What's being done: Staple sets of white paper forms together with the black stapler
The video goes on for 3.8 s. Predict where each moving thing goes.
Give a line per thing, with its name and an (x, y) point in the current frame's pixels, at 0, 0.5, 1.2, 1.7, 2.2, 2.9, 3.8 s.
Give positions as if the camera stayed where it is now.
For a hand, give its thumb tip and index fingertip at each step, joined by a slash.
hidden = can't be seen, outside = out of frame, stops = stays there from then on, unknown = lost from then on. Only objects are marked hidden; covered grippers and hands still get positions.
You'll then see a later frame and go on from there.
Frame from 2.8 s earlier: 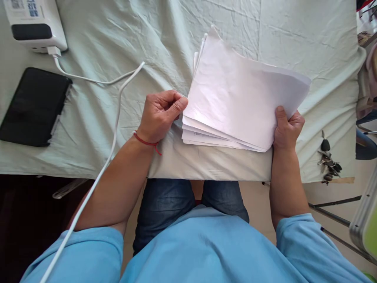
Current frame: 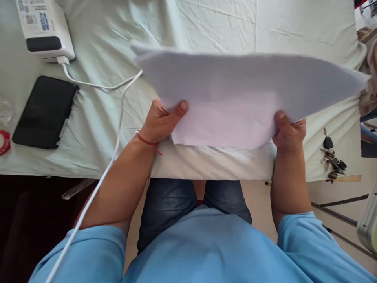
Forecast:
stack of white paper forms: (231, 98) (227, 117) (228, 146) (233, 143) (235, 141) stops
left hand: (189, 104)/(187, 111) (186, 94)/(179, 114) (189, 106)/(193, 101) (190, 109)/(189, 93) (193, 114)/(191, 114) (194, 112)/(190, 119) (195, 110)/(192, 115)
right hand: (277, 112)/(280, 107) (267, 117)/(268, 116) (259, 119)/(263, 125) (266, 112)/(270, 121) (268, 112)/(273, 121) (270, 113)/(274, 119) (270, 115)/(277, 124)

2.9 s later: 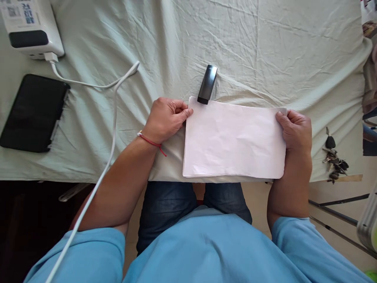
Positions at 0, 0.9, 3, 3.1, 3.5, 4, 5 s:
stack of white paper forms: (235, 141) (237, 142) (231, 103) (233, 104) (243, 99) (249, 89) (248, 86)
right hand: (271, 112)/(276, 119) (272, 114)/(278, 124) (271, 113)/(274, 112) (270, 113)/(275, 112) (283, 106)/(285, 106) (289, 100)/(286, 104) (291, 100)/(290, 104)

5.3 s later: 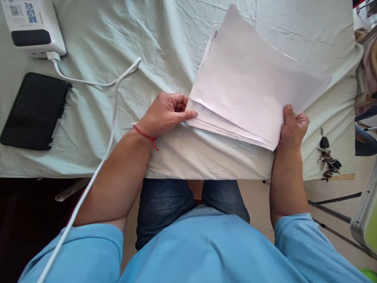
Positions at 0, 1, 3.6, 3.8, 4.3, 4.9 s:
stack of white paper forms: (246, 88) (242, 91) (229, 102) (235, 116) (231, 115) (232, 118)
left hand: (205, 114)/(187, 115) (197, 94)/(180, 112) (187, 95)/(185, 88) (200, 104)/(195, 104) unknown
right hand: (288, 102)/(287, 105) (284, 102)/(282, 105) (273, 113)/(287, 101) (271, 119)/(280, 114) (280, 109)/(280, 113) (267, 113)/(269, 116)

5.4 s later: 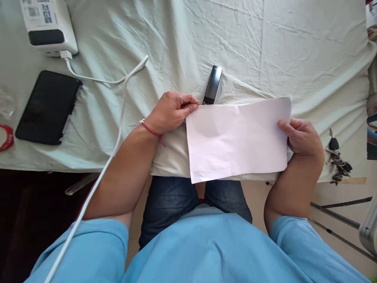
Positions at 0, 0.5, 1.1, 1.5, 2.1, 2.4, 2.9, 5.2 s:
stack of white paper forms: (239, 140) (238, 142) (241, 141) (243, 141) (239, 145) (237, 136) (239, 121) (245, 95)
left hand: (196, 107)/(199, 110) (196, 106)/(197, 97) (198, 106)/(207, 86) (198, 108)/(210, 95) (204, 102)/(200, 88) (203, 105)/(194, 111) (202, 110)/(196, 105) (207, 113)/(192, 112)
right hand: (273, 121)/(273, 127) (269, 117)/(274, 120) (271, 117)/(280, 123) (274, 114)/(280, 119) (277, 111)/(280, 115) (282, 106)/(281, 112) (291, 103)/(291, 105) (291, 99)/(291, 102)

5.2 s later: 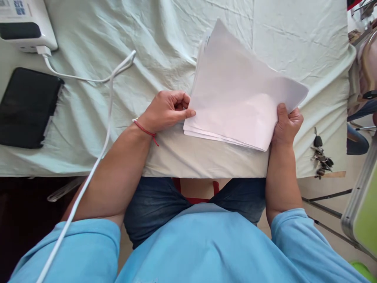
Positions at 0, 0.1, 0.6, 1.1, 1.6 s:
stack of white paper forms: (237, 96) (240, 96) (246, 92) (249, 84) (245, 87)
left hand: (200, 113)/(185, 112) (199, 112)/(184, 113) (197, 111)/(182, 115) (197, 114)/(185, 119) (196, 121)/(189, 118)
right hand: (281, 100)/(281, 103) (282, 99)/(281, 103) (285, 99)/(284, 103) (291, 98)/(288, 105) (288, 98)/(284, 102)

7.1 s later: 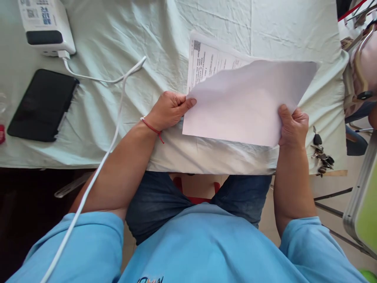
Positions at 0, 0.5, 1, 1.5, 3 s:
stack of white paper forms: (239, 101) (233, 119) (235, 142) (233, 139) (225, 139)
right hand: (280, 102)/(279, 105) (265, 107)/(265, 111) (264, 122)/(264, 129) (265, 111)/(264, 113) (254, 110)/(260, 121)

